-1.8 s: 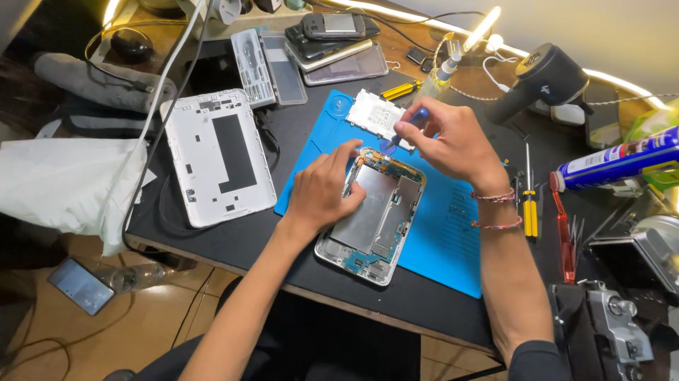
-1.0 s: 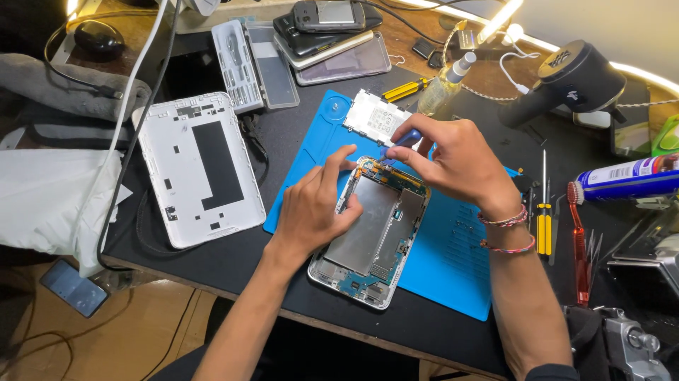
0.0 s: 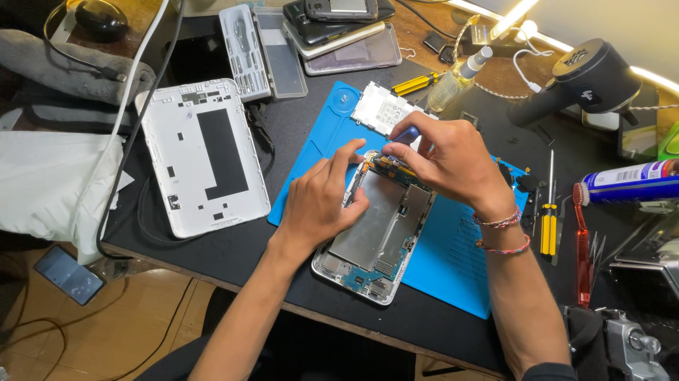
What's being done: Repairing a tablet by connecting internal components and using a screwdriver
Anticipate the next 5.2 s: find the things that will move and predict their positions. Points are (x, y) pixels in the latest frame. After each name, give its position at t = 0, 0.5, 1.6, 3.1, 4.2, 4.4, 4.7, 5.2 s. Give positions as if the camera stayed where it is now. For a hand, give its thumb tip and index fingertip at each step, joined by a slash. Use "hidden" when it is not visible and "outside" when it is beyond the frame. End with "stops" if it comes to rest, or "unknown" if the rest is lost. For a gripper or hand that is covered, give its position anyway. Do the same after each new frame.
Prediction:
blue-handled precision screwdriver: (399, 143) (395, 142) (385, 140) stops
left hand: (356, 190)/(362, 142) (356, 191)/(362, 142) (359, 181)/(368, 141) (393, 157)/(374, 149) (384, 153)/(379, 148) (393, 158)/(382, 143) (390, 161)/(379, 147) (385, 152)/(377, 147)
right hand: (388, 145)/(390, 138) (382, 147)/(391, 142) (374, 150)/(383, 145) (385, 142)/(385, 131) (378, 149)/(373, 136) (385, 142)/(370, 135) (379, 145)/(376, 133) (381, 149)/(375, 132)

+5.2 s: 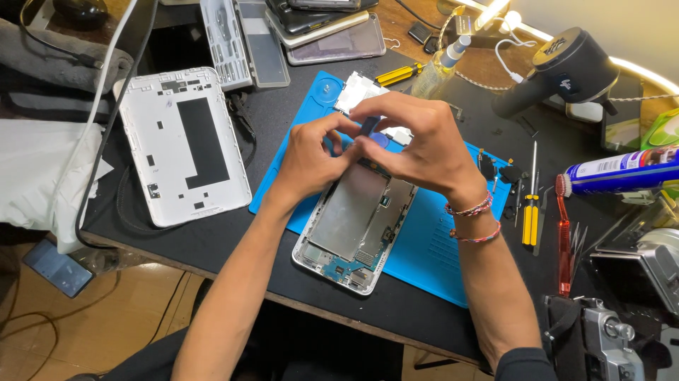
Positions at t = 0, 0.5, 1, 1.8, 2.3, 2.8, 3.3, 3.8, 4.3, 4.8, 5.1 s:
blue-handled precision screwdriver: (366, 129) (373, 126) (390, 122) (408, 129) (418, 127) (484, 174) (514, 169) (508, 185) (510, 182) (501, 179) (499, 175)
left hand: (365, 140)/(357, 136) (344, 141)/(356, 137) (349, 145)/(345, 150) (345, 151)/(339, 154) (355, 158)/(346, 145) (432, 194)/(427, 184) (460, 201)/(460, 200) (461, 219)/(462, 220) (466, 235)/(470, 228) (465, 209)/(459, 202) (461, 195)/(461, 190)
right hand: (357, 135)/(350, 118) (370, 125)/(365, 104) (387, 119)/(382, 100) (401, 123)/(398, 106) (411, 121)/(409, 101) (475, 164)/(469, 150) (506, 163)/(502, 149) (498, 177)/(497, 163) (502, 172)/(497, 157) (494, 170)/(490, 156) (496, 163)/(488, 151)

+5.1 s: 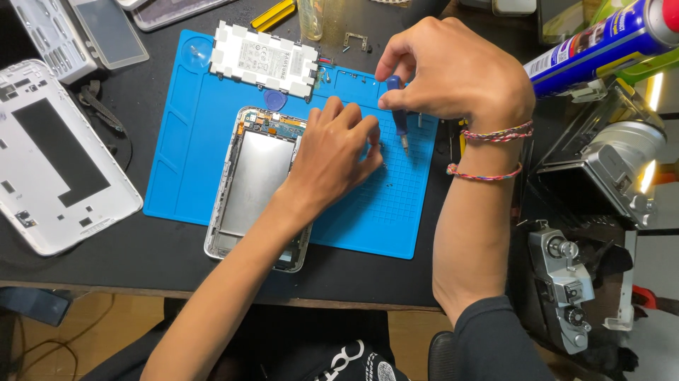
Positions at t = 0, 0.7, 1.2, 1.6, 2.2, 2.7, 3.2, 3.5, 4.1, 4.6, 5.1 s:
blue-handled precision screwdriver: (398, 110) (338, 77) (258, 85) (245, 92) (242, 95) (236, 96) (223, 119) (206, 112) (239, 89) (228, 98) (247, 92)
left hand: (372, 142)/(368, 137) (262, 118)/(271, 109) (212, 138)/(227, 108) (214, 136)/(227, 114) (215, 136)/(229, 119) (214, 137)/(231, 123) (227, 143)/(234, 121) (221, 137)/(226, 125) (215, 136)/(232, 120) (216, 137)/(233, 121) (263, 107)/(266, 98)
right hand: (388, 97)/(382, 84) (321, 72)/(325, 50) (244, 98)/(254, 66) (232, 108)/(250, 76) (228, 111)/(246, 77) (210, 100)/(253, 74) (227, 130)/(208, 124) (203, 120)/(194, 111) (254, 84)/(234, 66) (232, 90)/(223, 79) (236, 93)/(228, 80)

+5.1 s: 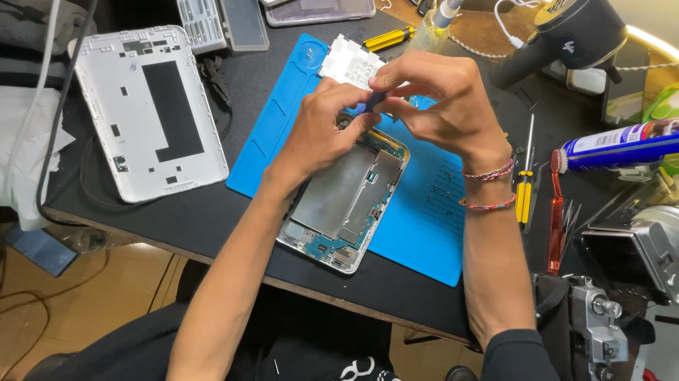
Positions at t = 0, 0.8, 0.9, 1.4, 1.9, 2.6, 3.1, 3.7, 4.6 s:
left hand: (375, 116)/(380, 109) (368, 118)/(377, 111) (369, 115)/(375, 110) (373, 122)/(370, 110) (337, 101)/(352, 79) (335, 98)/(344, 76) (337, 98)/(344, 75) (333, 99)/(345, 78) (335, 103)/(346, 81)
right hand: (373, 100)/(376, 87) (374, 105)/(370, 89) (362, 113)/(370, 78) (373, 106)/(368, 94) (360, 108)/(375, 92) (365, 112)/(378, 104) (358, 117)/(398, 91) (353, 100)/(391, 96) (364, 113)/(376, 92)

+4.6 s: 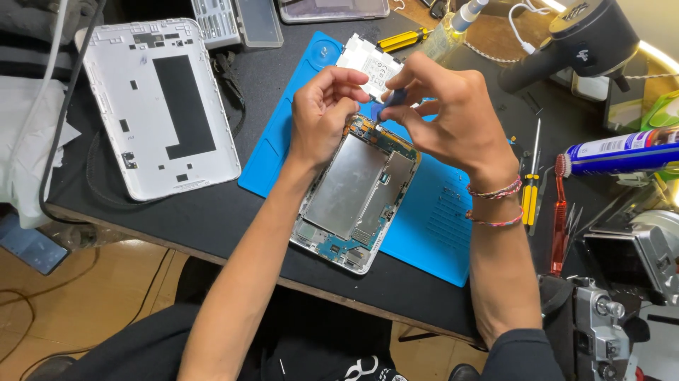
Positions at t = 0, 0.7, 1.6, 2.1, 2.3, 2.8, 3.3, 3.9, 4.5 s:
right hand: (385, 115)/(400, 95) (373, 119)/(408, 92) (380, 120)/(408, 99) (377, 118)/(408, 100) (380, 118)/(408, 102) (376, 117)/(408, 89) (369, 113)/(406, 88) (360, 107)/(398, 102) (390, 108)/(406, 94)

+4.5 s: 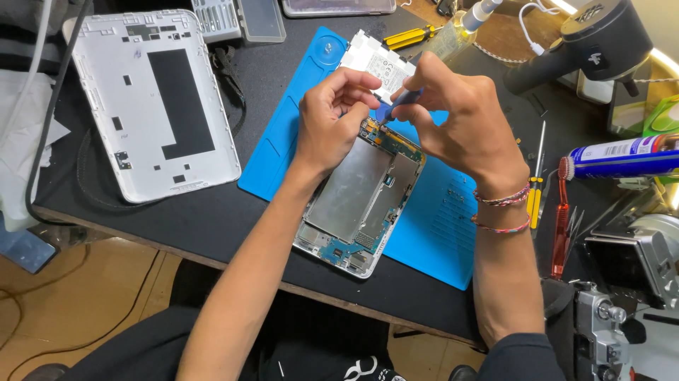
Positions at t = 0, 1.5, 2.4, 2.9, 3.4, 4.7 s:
right hand: (399, 110)/(417, 97) (378, 93)/(403, 106) (385, 110)/(395, 98) (388, 106)/(398, 98) stops

